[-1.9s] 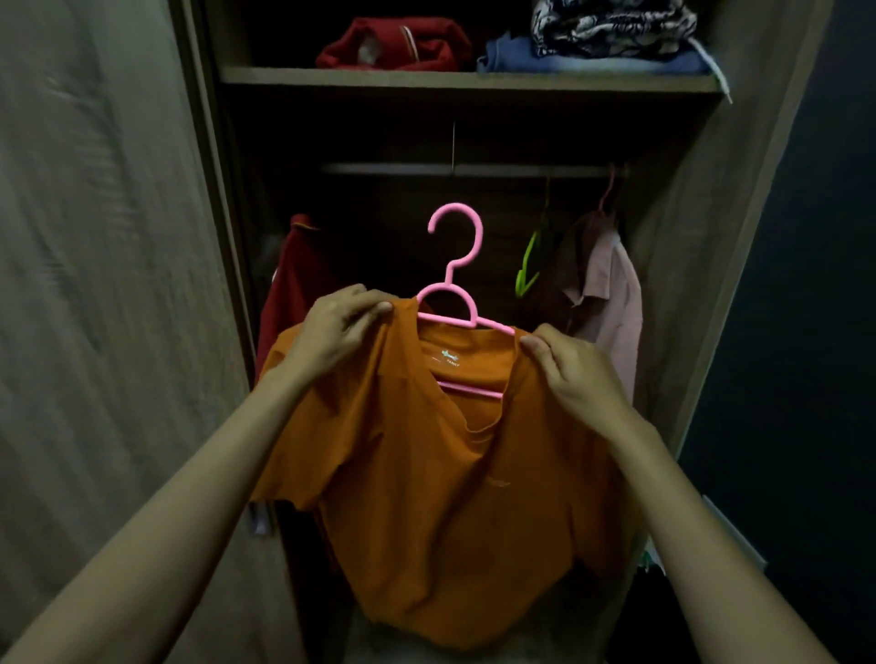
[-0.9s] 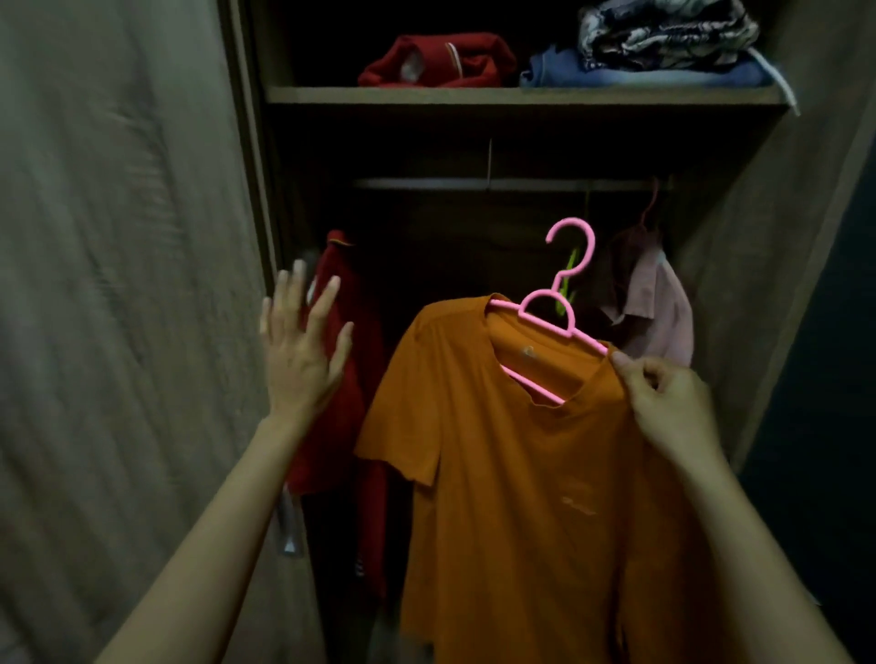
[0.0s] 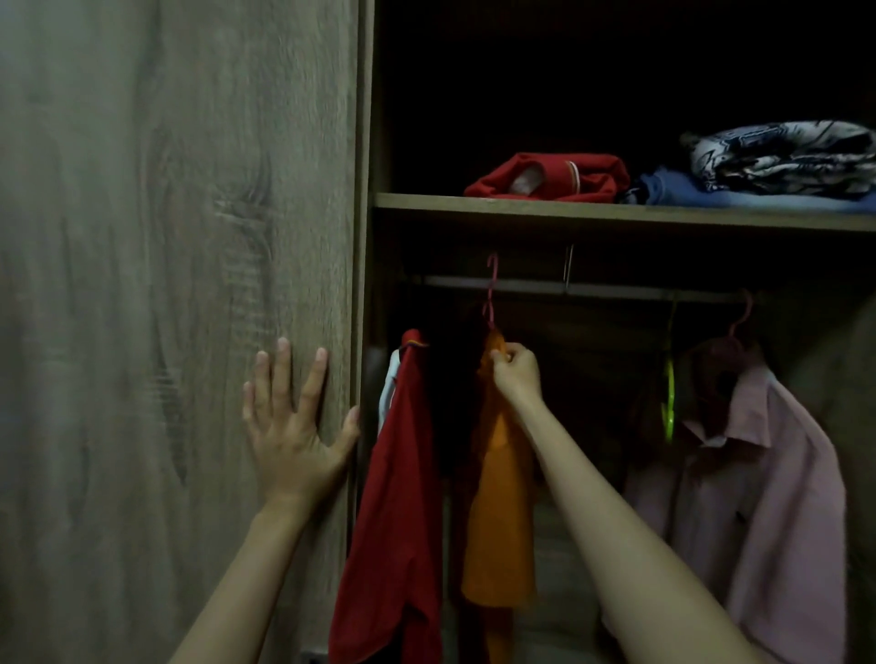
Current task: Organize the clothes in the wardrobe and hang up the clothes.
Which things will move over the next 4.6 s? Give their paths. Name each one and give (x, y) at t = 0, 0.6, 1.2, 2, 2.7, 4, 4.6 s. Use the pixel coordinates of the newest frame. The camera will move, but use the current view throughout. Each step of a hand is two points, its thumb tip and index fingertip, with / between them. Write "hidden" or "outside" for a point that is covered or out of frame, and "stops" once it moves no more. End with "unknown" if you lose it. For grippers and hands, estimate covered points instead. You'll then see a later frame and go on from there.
orange T-shirt: (498, 500) (488, 526) (457, 461) stops
pink plastic hanger: (490, 320) (482, 339) (473, 335) stops
red polo shirt with gold logo: (550, 179) (550, 179) (550, 179) (549, 181) (562, 177) outside outside
left hand: (351, 401)/(312, 345) (351, 399)/(312, 346) (374, 373)/(352, 318) (509, 174)/(505, 178) (512, 108)/(535, 133) (579, 555)/(590, 574) (594, 607)/(601, 598)
right hand: (496, 352)/(491, 350) (483, 401)/(490, 380) (559, 352)/(564, 315) (605, 154)/(600, 154) (612, 147)/(595, 157) (654, 585)/(636, 588) (644, 566)/(649, 589)

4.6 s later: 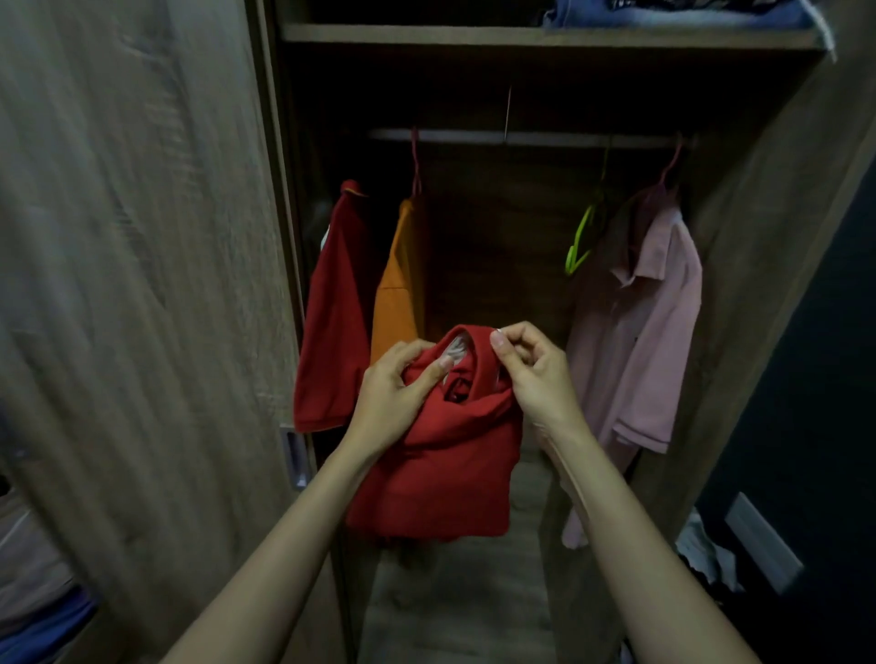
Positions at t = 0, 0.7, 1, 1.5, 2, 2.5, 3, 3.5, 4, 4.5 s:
red polo shirt with gold logo: (445, 445) (478, 491) (474, 505) (444, 492) (487, 474) (507, 448) (450, 404) (469, 394) (444, 419) (441, 408)
lime green plastic hanger: (582, 235) (582, 235) (582, 235) (582, 235) (582, 235) (582, 235) (585, 220) (606, 195) (589, 275) (554, 319)
left hand: (449, 360)/(453, 353) (468, 324)/(464, 335) (500, 325)/(497, 330) (457, 377)/(445, 364) (420, 343)/(426, 359) (458, 265)/(465, 285) (470, 236)/(476, 256) (463, 222)/(469, 246) (451, 246)/(455, 260) (463, 244)/(463, 256)
right hand: (490, 335)/(490, 349) (522, 338)/(519, 355) (517, 347)/(513, 338) (544, 318)/(535, 344) (590, 310)/(575, 335) (612, 310)/(587, 337) (567, 212)/(602, 217) (602, 200)/(593, 204) (651, 355)/(624, 335) (639, 395)/(608, 377)

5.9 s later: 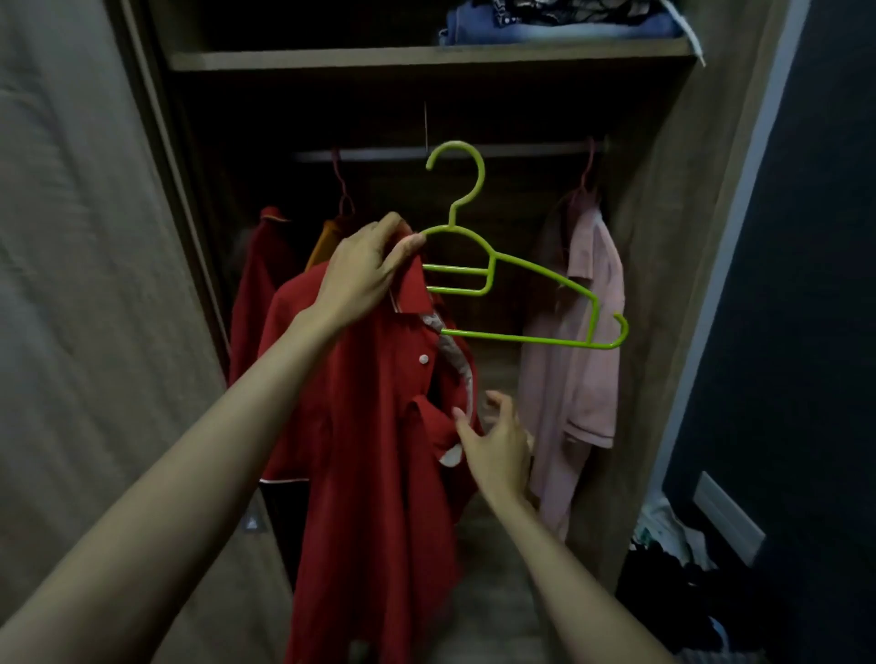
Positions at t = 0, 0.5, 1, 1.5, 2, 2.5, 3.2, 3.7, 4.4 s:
red polo shirt with gold logo: (372, 452) (376, 452) (379, 429) (446, 464) (575, 462) (431, 402) (411, 361) (420, 353) (387, 349)
lime green plastic hanger: (454, 274) (359, 294) (372, 279) (446, 286) (520, 283) (408, 236) (392, 206) (393, 204) (353, 210)
wooden sliding wardrobe door: (82, 342) (82, 342) (82, 342) (82, 342) (82, 342) (82, 342) (82, 342) (82, 342) outside
left hand: (420, 238)/(407, 245) (320, 277)/(319, 259) (335, 264)/(330, 257) (388, 277)/(388, 263) (323, 279)/(310, 240) (217, 264)/(159, 213) (199, 262)/(154, 208) (200, 262)/(155, 209) (194, 385)/(165, 332)
right hand: (459, 412)/(481, 402) (518, 353)/(513, 350) (502, 291)/(502, 271) (530, 289)/(544, 301) (592, 276)/(618, 300) (443, 255)/(437, 275) (410, 230)/(418, 239) (407, 239)/(413, 247) (240, 500)/(289, 464)

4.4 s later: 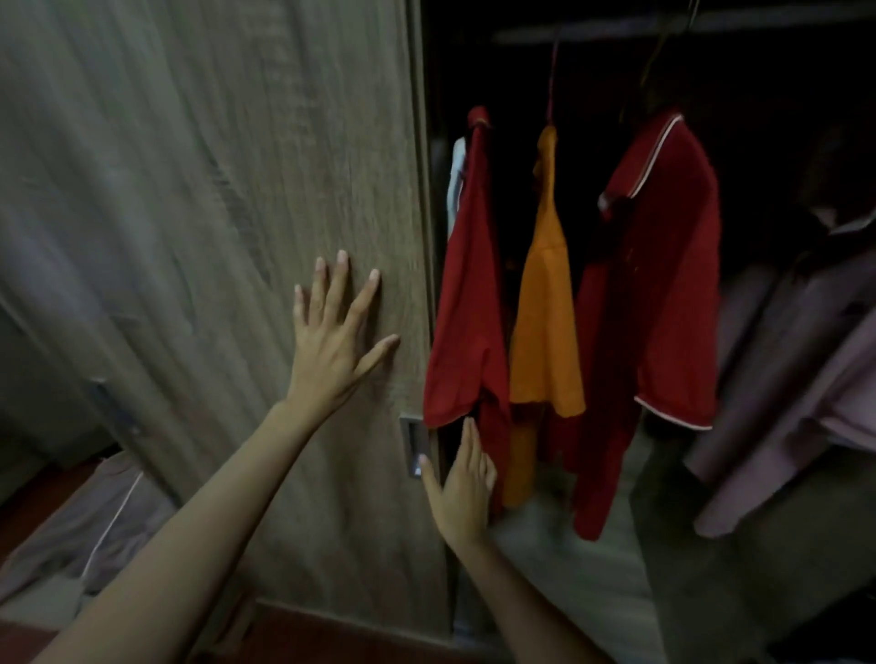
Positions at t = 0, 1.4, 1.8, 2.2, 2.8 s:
wooden sliding wardrobe door: (226, 260) (437, 282) (548, 304) (630, 314) (665, 329)
left hand: (395, 330)/(369, 266) (561, 375)/(579, 316) (646, 397)/(673, 338) (734, 408)/(768, 350) (780, 414)/(821, 356)
right hand: (425, 454)/(468, 421) (633, 476)/(701, 480) (744, 493)/(866, 505) (830, 500)/outside outside

